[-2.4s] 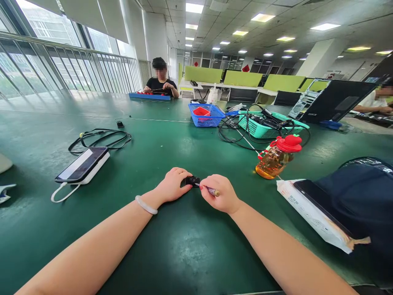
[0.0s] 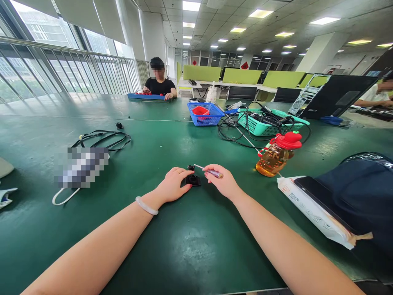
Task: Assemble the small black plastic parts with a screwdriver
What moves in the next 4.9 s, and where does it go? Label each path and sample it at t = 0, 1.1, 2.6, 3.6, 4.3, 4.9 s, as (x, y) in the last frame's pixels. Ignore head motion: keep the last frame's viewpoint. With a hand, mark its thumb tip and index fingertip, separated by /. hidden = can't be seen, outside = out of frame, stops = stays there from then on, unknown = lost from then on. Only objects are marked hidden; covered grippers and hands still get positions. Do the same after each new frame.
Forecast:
black plastic housing frame: (190, 181) (189, 183) (187, 172) (185, 179) (184, 177) hidden
left hand: (191, 186)/(195, 174) (193, 191)/(191, 180) (190, 177)/(190, 167) (185, 182)/(189, 176) (193, 183)/(190, 169) (189, 181)/(193, 178)
right hand: (205, 175)/(204, 173) (210, 168)/(211, 179) (211, 172)/(208, 177) (203, 171)/(199, 166) (217, 163)/(211, 164) (217, 163)/(212, 164)

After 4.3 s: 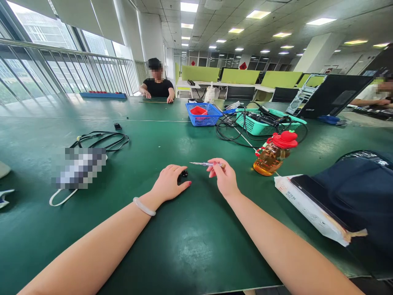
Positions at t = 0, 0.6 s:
left hand: (190, 182)/(188, 168) (186, 180)/(190, 177)

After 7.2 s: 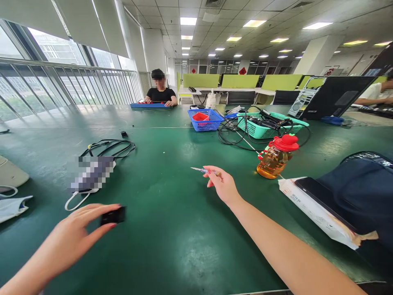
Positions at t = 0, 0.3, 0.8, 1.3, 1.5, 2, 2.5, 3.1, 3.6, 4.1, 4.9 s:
small screwdriver: (206, 171) (213, 175) (209, 188) (206, 191) (205, 197) (206, 194) (205, 194) (207, 193) (206, 193) (207, 193) (213, 176)
black plastic housing frame: (113, 216) (188, 179) (192, 178) stops
left hand: (124, 218)/(130, 203) (190, 183)/(192, 176) (196, 183)/(195, 172) stops
right hand: (208, 170)/(203, 169) (208, 175)/(207, 178) (204, 186)/(199, 189) (202, 191)/(200, 195) (198, 198)/(201, 199) (200, 193)/(204, 197) (200, 192)/(203, 196) (201, 191)/(204, 195) (201, 191)/(203, 195) (201, 190)/(204, 194) (214, 166)/(214, 175)

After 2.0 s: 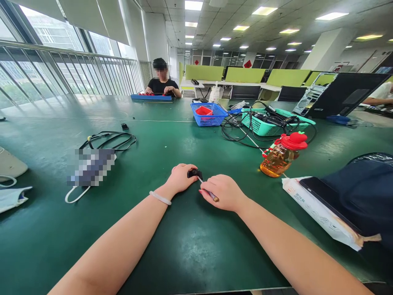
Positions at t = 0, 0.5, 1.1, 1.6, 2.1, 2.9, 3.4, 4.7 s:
small screwdriver: (209, 191) (208, 190) (209, 190) (209, 190) (209, 189) (216, 173) (218, 171) (219, 169)
right hand: (202, 189)/(206, 193) (202, 189)/(205, 192) (203, 188)/(206, 192) (203, 188)/(206, 192) (204, 187)/(206, 191) (218, 163)/(217, 172) (221, 161)/(220, 169) (221, 162)/(218, 166)

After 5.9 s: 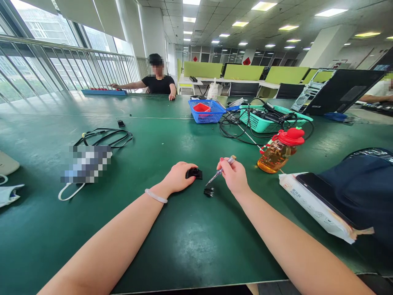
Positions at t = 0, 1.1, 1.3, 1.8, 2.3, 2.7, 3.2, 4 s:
small screwdriver: (220, 171) (214, 168) (214, 176) (215, 168) (210, 171) (230, 162) (224, 174) (225, 171)
black plastic housing frame: (193, 174) (195, 174) (194, 174) (194, 175) (194, 176) (194, 164) (184, 170) (175, 177)
black insert with metal prongs: (209, 192) (209, 192) (209, 192) (209, 192) (209, 192) (209, 192) (209, 192) (201, 185)
left hand: (194, 177)/(199, 169) (196, 181)/(199, 169) (196, 181)/(199, 169) (196, 181)/(199, 170) (196, 181)/(200, 169) (193, 169)/(195, 158) (188, 170)/(189, 167) (207, 190)/(205, 185)
right hand: (217, 158)/(218, 171) (211, 163)/(211, 170) (206, 173)/(206, 179) (212, 164)/(209, 170) (206, 168)/(203, 173) (231, 153)/(224, 162) (223, 155)/(222, 171) (230, 151)/(225, 166)

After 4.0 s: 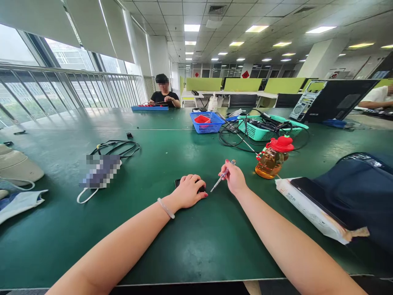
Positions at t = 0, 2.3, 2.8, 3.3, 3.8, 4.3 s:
small screwdriver: (223, 176) (218, 178) (218, 179) (218, 179) (218, 179) (212, 173)
black plastic housing frame: (178, 183) hidden (78, 217) (81, 220) (82, 221) (173, 187)
right hand: (226, 158)/(223, 172) (220, 162)/(218, 175) (220, 162)/(219, 175) (219, 163)/(218, 175) (219, 162)/(218, 175) (214, 166)/(212, 171)

